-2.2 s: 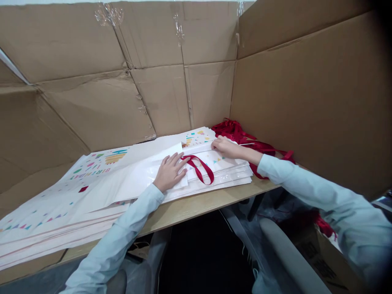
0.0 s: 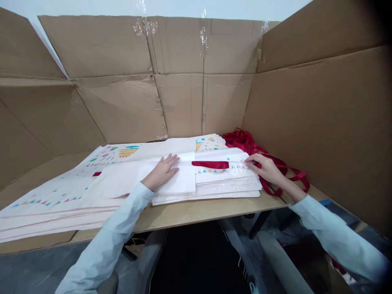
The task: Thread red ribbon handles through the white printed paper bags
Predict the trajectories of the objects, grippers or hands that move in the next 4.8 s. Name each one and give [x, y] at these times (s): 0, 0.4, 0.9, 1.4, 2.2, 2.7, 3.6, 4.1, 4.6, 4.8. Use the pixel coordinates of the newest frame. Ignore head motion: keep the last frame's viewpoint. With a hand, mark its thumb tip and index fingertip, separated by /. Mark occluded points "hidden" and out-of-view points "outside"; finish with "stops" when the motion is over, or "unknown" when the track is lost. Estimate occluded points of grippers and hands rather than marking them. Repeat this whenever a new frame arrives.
white printed paper bag: [145, 177] [143, 176] [140, 178] [143, 178] [186, 169] [191, 169] [183, 170] stops
red ribbon handle: [211, 165] [211, 165] [211, 165] [195, 163] [234, 155] [237, 156] [137, 163] stops
left hand: [179, 167]/[179, 158] [177, 170]/[175, 158] [177, 169]/[175, 159] [179, 171]/[177, 159] [219, 163]/[213, 152] [167, 151]/[172, 147] [139, 165]/[139, 165] [139, 166]/[142, 163] [139, 165]/[140, 164] [139, 167]/[138, 166]
right hand: [246, 164]/[244, 162] [253, 154]/[250, 155] [215, 157]/[209, 153] [198, 159]/[189, 158] [237, 158]/[230, 153] [241, 159]/[234, 152] [205, 162]/[205, 153] stops

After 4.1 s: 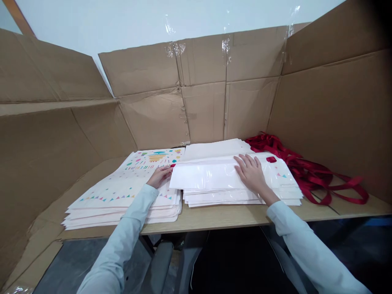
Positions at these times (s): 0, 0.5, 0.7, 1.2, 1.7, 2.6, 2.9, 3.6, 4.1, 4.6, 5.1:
thin metal threading rod: hidden hidden hidden hidden hidden hidden hidden [141, 186] [160, 177] stops
left hand: [174, 169]/[174, 166] [174, 168]/[173, 168] [174, 169]/[172, 169] [174, 169]/[174, 167] [170, 169]/[168, 169] [173, 167]/[171, 168] [155, 164]/[154, 165] [150, 181]/[141, 187] [173, 177]/[175, 173] [172, 169]/[173, 167] [165, 169]/[165, 167]

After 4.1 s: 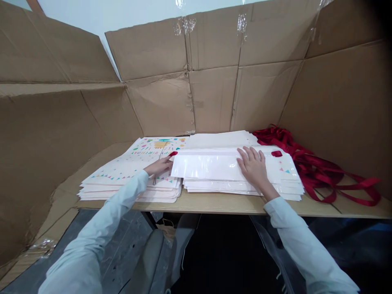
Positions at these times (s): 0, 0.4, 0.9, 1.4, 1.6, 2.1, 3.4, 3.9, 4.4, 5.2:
white printed paper bag: [214, 165] [214, 165] [213, 166] [213, 165] [212, 166] [221, 164] [224, 165] [223, 166] [218, 167] [217, 166]
left hand: [175, 163]/[176, 160] [174, 155]/[175, 154] [168, 155]/[168, 153] [161, 152]/[161, 150] [163, 153]/[164, 150] [166, 154]/[167, 153] [162, 151]/[165, 151] [163, 154]/[165, 152] [163, 156]/[166, 154] [161, 151]/[162, 150]
right hand: [239, 159]/[239, 150] [239, 159]/[239, 150] [239, 159]/[238, 149] [239, 159]/[238, 149] [238, 158]/[238, 149] [272, 151]/[276, 155] [272, 150]/[280, 155] [274, 150]/[278, 153] [275, 150]/[281, 153] [267, 163]/[269, 144]

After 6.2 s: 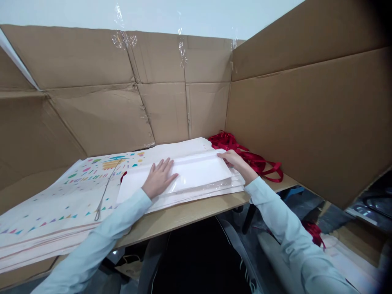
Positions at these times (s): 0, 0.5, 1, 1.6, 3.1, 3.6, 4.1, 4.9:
white printed paper bag: [178, 175] [174, 177] [168, 177] [173, 174] stops
red ribbon handle: hidden hidden [256, 169] [211, 137] hidden [216, 163] [178, 169] [177, 169]
thin metal threading rod: [107, 187] [107, 187] [107, 187] [107, 187] [107, 187] [103, 184] [190, 133] [224, 137]
left hand: [176, 175]/[173, 162] [175, 178]/[173, 164] [214, 172]/[209, 162] [183, 129]/[188, 123] unknown

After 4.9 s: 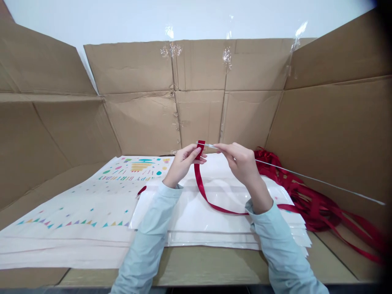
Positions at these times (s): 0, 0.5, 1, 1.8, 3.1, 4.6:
white printed paper bag: [205, 208] [205, 208] [205, 208] [205, 208] [205, 208] [167, 208]
red ribbon handle: [211, 205] [214, 215] [216, 222] [217, 219] [224, 221] [267, 239]
thin metal threading rod: [288, 171] [298, 172] [287, 167] [278, 172] [276, 191] [386, 210]
left hand: [203, 148]/[204, 152] [206, 158]/[206, 149] [204, 158]/[205, 158] [208, 156]/[207, 155] [209, 154]/[210, 155] [217, 203]/[216, 189]
right hand: [224, 149]/[213, 147] [221, 156]/[211, 155] [222, 158]/[214, 158] [226, 156]/[215, 156] [210, 155]/[208, 159] [266, 199]/[263, 196]

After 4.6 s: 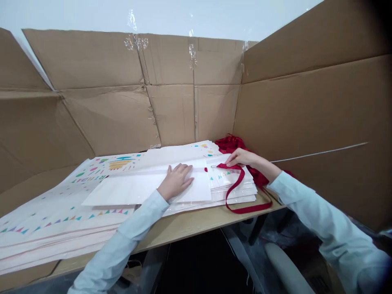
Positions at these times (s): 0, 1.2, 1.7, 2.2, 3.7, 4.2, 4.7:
white printed paper bag: [150, 185] [140, 188] [140, 189] [139, 191] [141, 191] [136, 191] [136, 191]
red ribbon handle: [229, 194] [219, 199] [217, 200] [216, 201] [229, 217] [229, 192] [225, 192]
thin metal threading rod: [288, 158] [248, 158] [246, 165] [226, 153] [238, 156] [205, 169] hidden
left hand: [193, 178]/[192, 168] [191, 177]/[191, 166] [188, 175]/[189, 166] [188, 178]/[192, 170] [206, 187]/[206, 171] [205, 188]/[203, 172] [204, 187]/[201, 173]
right hand: [227, 167]/[226, 166] [202, 172]/[201, 169] [201, 171]/[199, 167] [195, 170]/[196, 168] [263, 145]/[261, 146] [214, 167]/[211, 171] [199, 167]/[196, 166]

